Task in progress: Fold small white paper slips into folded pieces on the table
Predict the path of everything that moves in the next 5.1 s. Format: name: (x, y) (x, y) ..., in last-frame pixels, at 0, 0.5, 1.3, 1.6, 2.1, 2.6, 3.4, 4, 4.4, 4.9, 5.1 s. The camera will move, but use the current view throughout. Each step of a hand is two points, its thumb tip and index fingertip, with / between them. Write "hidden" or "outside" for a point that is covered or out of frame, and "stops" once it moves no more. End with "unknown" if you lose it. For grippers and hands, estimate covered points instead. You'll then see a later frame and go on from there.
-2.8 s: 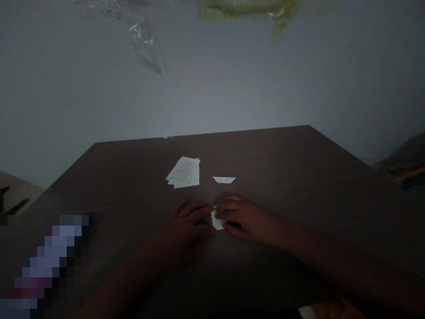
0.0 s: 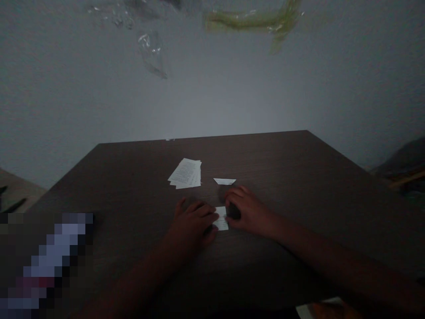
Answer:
left hand: (210, 228)/(219, 221) (209, 227)/(219, 221) (213, 228)/(223, 221) (212, 228)/(223, 221) (205, 228)/(220, 220) (209, 231)/(218, 228) (208, 230)/(215, 232) (195, 221)/(202, 221) (209, 228)/(216, 230) (197, 221)/(203, 223) (203, 223)/(212, 225)
right hand: (227, 219)/(224, 211) (227, 205)/(228, 201) (228, 213)/(229, 208) (231, 226)/(231, 218) (228, 203)/(230, 201) (229, 225)/(230, 227) (218, 227)/(221, 232) (224, 219)/(224, 226) (217, 229)/(221, 235) (223, 220)/(223, 226) (220, 222)/(222, 229)

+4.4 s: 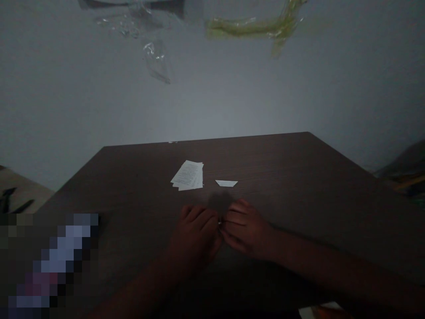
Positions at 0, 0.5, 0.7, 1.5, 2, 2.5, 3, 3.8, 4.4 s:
left hand: (211, 229)/(218, 232) (199, 222)/(205, 224) (206, 224)/(214, 227) (199, 219)/(206, 215) (215, 227)/(218, 239) (213, 224)/(218, 236) (208, 219)/(214, 226) (217, 234)/(230, 220) (208, 225)/(220, 229)
right hand: (219, 230)/(223, 236) (225, 221)/(225, 228) (222, 224)/(224, 230) (227, 218)/(226, 224) (227, 222)/(226, 231) (226, 222)/(222, 229) (229, 216)/(226, 219) (222, 221)/(222, 210) (221, 223)/(221, 229)

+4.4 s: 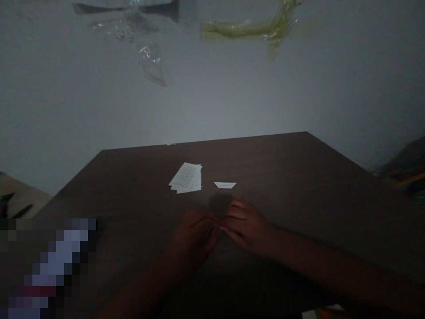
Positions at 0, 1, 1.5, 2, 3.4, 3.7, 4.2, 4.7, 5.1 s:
small white paper slip: hidden hidden (216, 220) (218, 224) (210, 215) (211, 217) (209, 217) (206, 220) (212, 222)
left hand: (207, 227)/(219, 230) (207, 225)/(214, 229) (200, 219)/(208, 215) (208, 223)/(216, 230) (209, 223)/(213, 218) (205, 221)/(214, 208) (204, 223)/(211, 209) (197, 213)/(205, 203) (203, 225)/(214, 218)
right hand: (219, 225)/(220, 231) (217, 226)/(219, 231) (223, 219)/(220, 220) (224, 220)/(217, 221) (225, 216)/(225, 221) (224, 214)/(221, 219) (223, 219)/(215, 215) (221, 233)/(213, 227) (221, 233)/(211, 229)

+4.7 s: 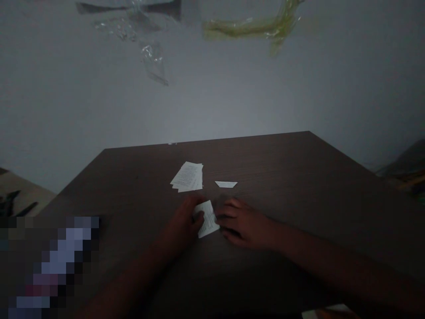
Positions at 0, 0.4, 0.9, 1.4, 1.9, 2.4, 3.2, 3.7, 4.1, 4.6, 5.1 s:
small white paper slip: (207, 219) (213, 221) (215, 222) (215, 222) (215, 222) (216, 221) (211, 217) stops
left hand: (198, 212)/(206, 202) (204, 224)/(215, 217) (200, 229)/(211, 223) (205, 231)/(212, 224) (207, 233)/(216, 225) (210, 231)/(216, 225) (205, 226)/(212, 219) (206, 226)/(211, 219) (206, 226)/(211, 218) (207, 225)/(210, 218) (207, 225)/(214, 215)
right hand: (222, 232)/(213, 226) (221, 231)/(212, 228) (222, 238)/(218, 229) (222, 239)/(219, 233) (221, 226)/(220, 228) (221, 221)/(218, 219) (222, 233)/(212, 227) stops

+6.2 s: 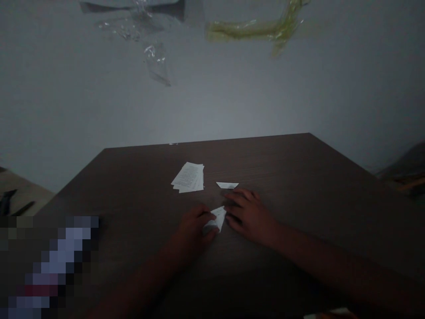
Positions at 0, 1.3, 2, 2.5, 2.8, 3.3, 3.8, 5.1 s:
left hand: (213, 229)/(218, 221) (212, 231)/(219, 221) (210, 231)/(218, 220) (210, 231)/(218, 218) (210, 231)/(218, 221) (210, 234)/(220, 222) (210, 236)/(222, 223) (207, 239)/(220, 224)
right hand: (226, 216)/(222, 211) (224, 218)/(223, 209) (224, 221)/(226, 214) (230, 208)/(229, 206) (227, 217)/(217, 216) (223, 226)/(216, 224) (223, 232)/(217, 224) (230, 212)/(227, 213)

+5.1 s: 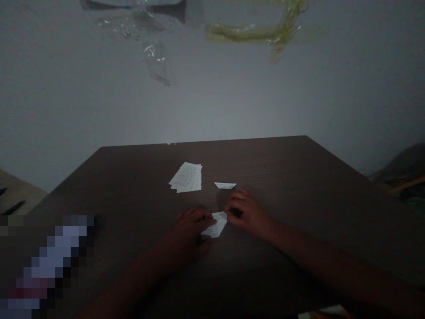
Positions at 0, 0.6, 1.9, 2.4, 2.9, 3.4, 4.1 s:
left hand: (203, 239)/(217, 224) (200, 238)/(215, 225) (208, 226)/(210, 230) (206, 226)/(210, 228) (204, 226)/(207, 224) (204, 231)/(208, 232) (206, 236)/(209, 231)
right hand: (227, 213)/(224, 213) (221, 227)/(218, 229) (217, 239)/(220, 240) (217, 238)/(217, 238) (220, 245)/(214, 247) (220, 243)/(210, 244) (222, 235)/(210, 233)

